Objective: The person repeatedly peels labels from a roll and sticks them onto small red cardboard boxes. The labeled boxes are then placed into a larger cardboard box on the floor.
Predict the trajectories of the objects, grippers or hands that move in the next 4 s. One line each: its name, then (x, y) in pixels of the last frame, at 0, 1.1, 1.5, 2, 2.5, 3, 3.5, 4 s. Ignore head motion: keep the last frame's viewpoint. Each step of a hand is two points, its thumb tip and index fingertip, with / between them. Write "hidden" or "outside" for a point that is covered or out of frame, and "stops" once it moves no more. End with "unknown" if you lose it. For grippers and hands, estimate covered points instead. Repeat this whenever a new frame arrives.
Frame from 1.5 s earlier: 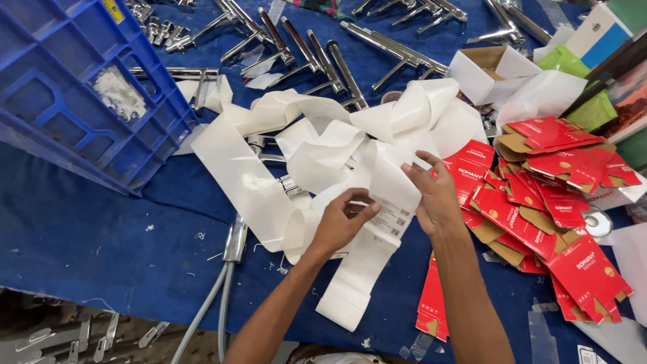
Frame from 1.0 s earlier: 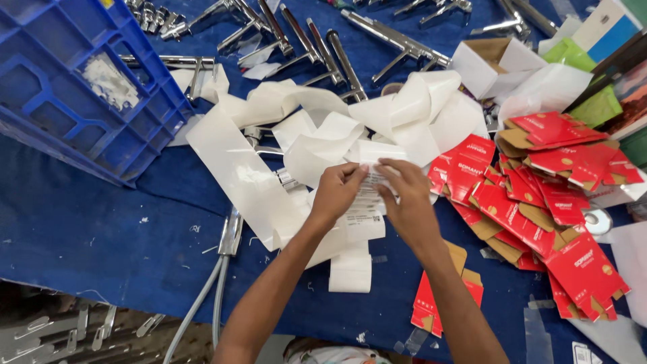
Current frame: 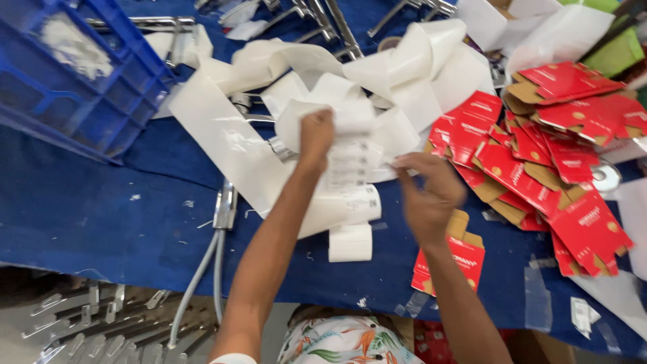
flat red cardboard box: (453, 261) (462, 250) (456, 249) (440, 255) (440, 255) (440, 255) (454, 258) (457, 254)
white QR-code label: (389, 167) (436, 257) (436, 255) (427, 250) (427, 250) (427, 250) (427, 250) hidden
small black-bordered label: hidden hidden hidden hidden (300, 195) (396, 213) (474, 228) (447, 219)
left hand: (330, 104)/(328, 114) (426, 290)/(426, 276) (426, 290)/(425, 275) (306, 277)/(283, 272) (264, 187)/(275, 191) (256, 186)/(261, 186) (440, 260)/(437, 220) (443, 251)/(447, 228)
right hand: (400, 168)/(407, 161) (439, 238)/(458, 239) (426, 271)/(457, 240) (326, 239)/(338, 202) (291, 191)/(290, 172) (280, 229)/(274, 220) (476, 228)/(476, 228) (452, 219)/(455, 217)

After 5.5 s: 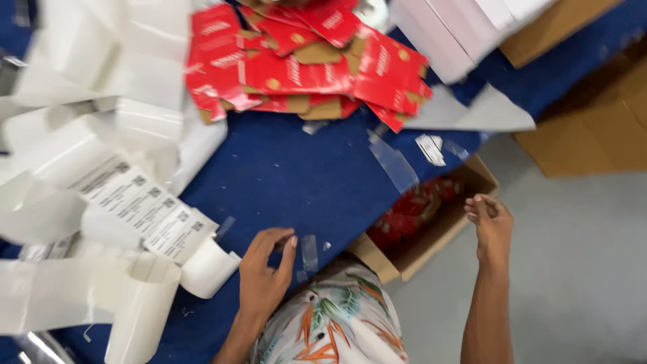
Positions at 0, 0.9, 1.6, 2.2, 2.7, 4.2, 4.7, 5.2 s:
white strip of QR-code labels: (136, 202) (136, 202) (136, 202) (136, 202) (136, 202) (134, 226) (109, 214) (109, 214)
flat red cardboard box: (389, 71) (380, 86) (355, 139) (284, 197) (269, 201) (270, 200) (270, 200) (273, 208)
small stack of flat red cardboard boxes: hidden hidden (281, 214) (283, 213) (251, 248) stops
white QR-code label: hidden hidden hidden hidden hidden (34, 228) (217, 185) (260, 215)
left hand: (292, 240)/(290, 232) (245, 269)/(248, 264) (261, 216)/(264, 209) (250, 199)/(239, 197) (185, 284)/(182, 278) (51, 178)/(76, 182) (159, 210)/(147, 200) (233, 213)/(226, 188)
right hand: (475, 198)/(473, 197) (383, 127)/(381, 91) (336, 167)/(372, 137) (290, 196)/(300, 176) (229, 222)/(231, 195) (44, 225)/(26, 220) (212, 176)/(209, 147) (256, 205)/(262, 191)

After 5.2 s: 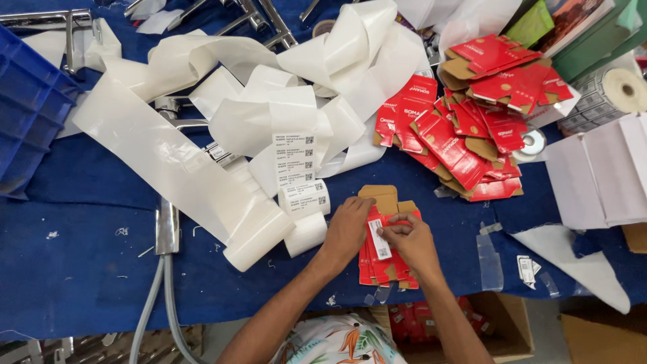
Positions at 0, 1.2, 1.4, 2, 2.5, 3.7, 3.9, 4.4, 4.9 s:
wide glossy strip of black-bordered labels: (187, 177) (187, 177) (198, 208) (200, 188) (201, 189) (184, 180) stops
flat red cardboard box: (390, 241) (390, 236) (390, 236) (390, 236) (390, 236) (387, 235) (387, 233) (390, 241) (520, 342)
small stack of flat red cardboard boxes: (369, 265) (369, 265) (369, 265) (369, 265) (369, 265) hidden hidden hidden (384, 231)
white QR-code label: (379, 240) (372, 241) (371, 241) (371, 241) (371, 241) (371, 241) (371, 241) (371, 241) (509, 333)
small black-bordered label: hidden hidden hidden (230, 244) (221, 245) (387, 200) (362, 203) (375, 209) (542, 314)
left hand: (362, 225)/(372, 203) (245, 264)/(235, 268) (249, 287)/(216, 283) (218, 227)/(223, 218) (217, 224)/(224, 217) (376, 241)/(369, 210) (375, 237)/(369, 221) (362, 227)/(370, 213) (412, 251)/(413, 242)
right hand: (382, 230)/(390, 221) (314, 248)/(313, 202) (265, 249)/(261, 210) (243, 229)/(249, 199) (245, 244)/(235, 233) (389, 199)/(390, 183) (363, 203)/(367, 183) (399, 217)/(407, 183) (538, 333)/(542, 325)

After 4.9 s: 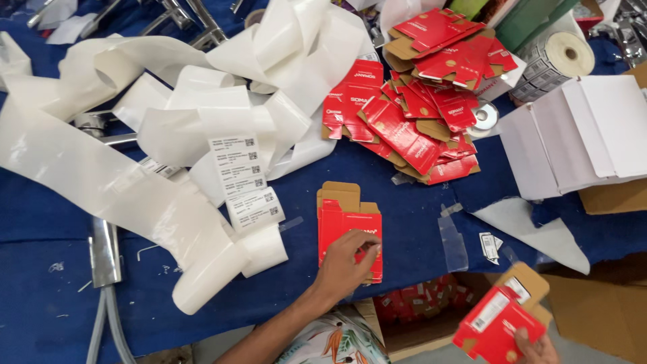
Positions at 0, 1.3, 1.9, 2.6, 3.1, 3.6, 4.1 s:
wide glossy strip of black-bordered labels: (136, 197) (136, 197) (136, 197) (136, 197) (136, 197) (147, 219) (142, 194)
small stack of flat red cardboard boxes: (350, 231) (342, 245) (342, 245) (349, 228) (334, 230) (329, 249) (329, 249)
white QR-code label: hidden (210, 163) (243, 182) (341, 234) (325, 230) (316, 245) (316, 245)
left hand: (378, 249)/(379, 239) (211, 140)/(215, 143) (197, 136)/(194, 137) (331, 291)/(336, 276) (308, 290)/(302, 281) (169, 305)/(132, 296) (122, 228)/(145, 221)
right hand: (516, 308)/(521, 298) (224, 164)/(215, 146) (259, 172)/(259, 166) (343, 214)/(363, 206) (318, 251)/(333, 200) (194, 243)/(197, 208) (170, 261)/(149, 251)

